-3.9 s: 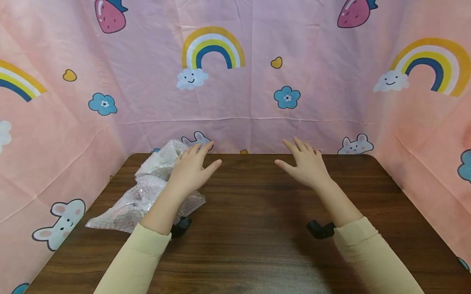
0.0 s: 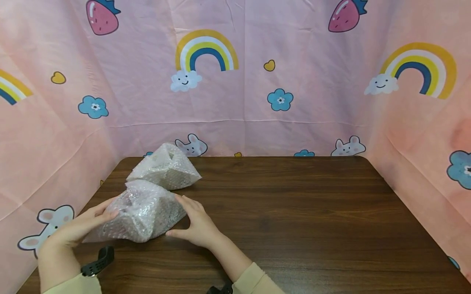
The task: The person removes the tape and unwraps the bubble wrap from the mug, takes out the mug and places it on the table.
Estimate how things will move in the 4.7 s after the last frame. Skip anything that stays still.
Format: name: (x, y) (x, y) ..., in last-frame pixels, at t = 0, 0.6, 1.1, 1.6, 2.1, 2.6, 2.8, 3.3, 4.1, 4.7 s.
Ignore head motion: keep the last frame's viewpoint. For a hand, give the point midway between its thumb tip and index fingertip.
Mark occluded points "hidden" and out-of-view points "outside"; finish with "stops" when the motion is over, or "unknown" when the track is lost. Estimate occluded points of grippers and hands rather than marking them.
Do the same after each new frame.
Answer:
clear bubble wrap sheet: (142, 212) (142, 212) (141, 212) (140, 211) (145, 205) (153, 200) (156, 198) (165, 196) (186, 193) (209, 190)
left hand: (113, 203) (116, 206) (117, 206) (119, 206) (127, 201) (135, 196) (139, 195) (149, 191) (173, 187) (195, 185)
right hand: (163, 213) (159, 218) (154, 223) (154, 223) (159, 217) (167, 207) (170, 204) (179, 199) (203, 195) (222, 192)

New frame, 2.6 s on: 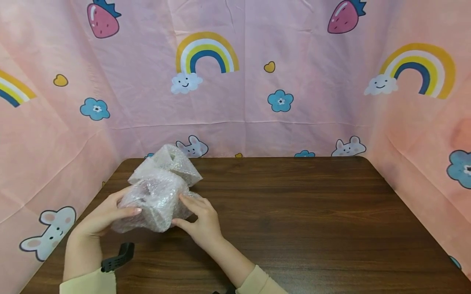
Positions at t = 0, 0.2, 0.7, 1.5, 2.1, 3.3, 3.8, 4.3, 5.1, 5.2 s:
clear bubble wrap sheet: (155, 201) (159, 199) (167, 197) (189, 193) (211, 190) (245, 189) (252, 188) stops
left hand: (137, 197) (141, 196) (151, 192) (174, 188) (196, 186) (231, 182) (238, 181) stops
right hand: (168, 208) (172, 205) (181, 200) (205, 196) (223, 193) (256, 193) (262, 192) stops

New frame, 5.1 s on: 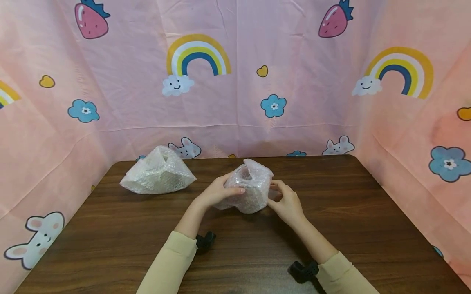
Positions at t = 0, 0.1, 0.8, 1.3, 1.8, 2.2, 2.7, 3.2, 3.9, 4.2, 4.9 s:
right hand: (258, 191) (258, 191) (266, 181) (255, 171) (245, 175) (247, 180) (246, 179) (249, 175) (253, 166) (256, 167) (258, 176)

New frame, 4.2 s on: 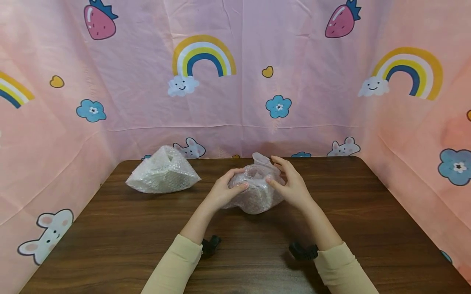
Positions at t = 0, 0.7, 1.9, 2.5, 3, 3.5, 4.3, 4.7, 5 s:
clear bubble wrap sheet: (255, 188) (254, 187) (254, 187) (252, 186) (250, 183) (248, 182) stops
left hand: (240, 177) (239, 177) (239, 176) (230, 168) (220, 165) (208, 164) (201, 159) (210, 157) (221, 159)
right hand: (261, 168) (262, 177) stops

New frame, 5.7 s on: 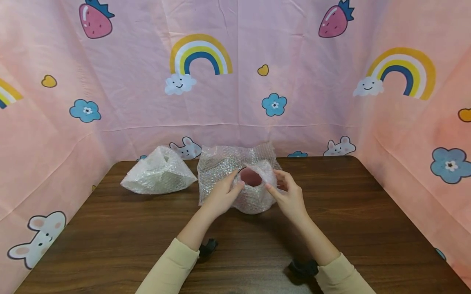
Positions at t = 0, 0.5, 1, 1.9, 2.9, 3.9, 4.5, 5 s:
clear bubble wrap sheet: (244, 184) (244, 184) (245, 186) (247, 187) (250, 191) (251, 204) (252, 214) (251, 216)
left hand: (234, 175) (235, 179) (234, 179) (230, 185) (213, 192) (199, 206) (209, 210) (211, 218)
right hand: (263, 178) (267, 179) (270, 178) (273, 182) (287, 194) (289, 203) (280, 217) (278, 226)

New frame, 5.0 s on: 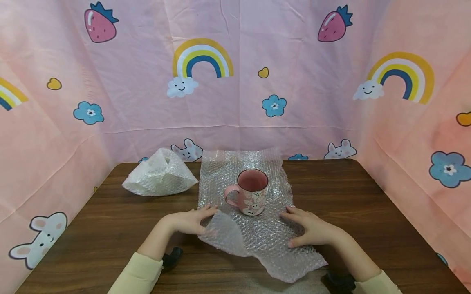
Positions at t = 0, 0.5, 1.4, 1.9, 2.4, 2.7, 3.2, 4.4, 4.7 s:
pink patterned mug: (252, 193) (252, 192) (252, 187) stops

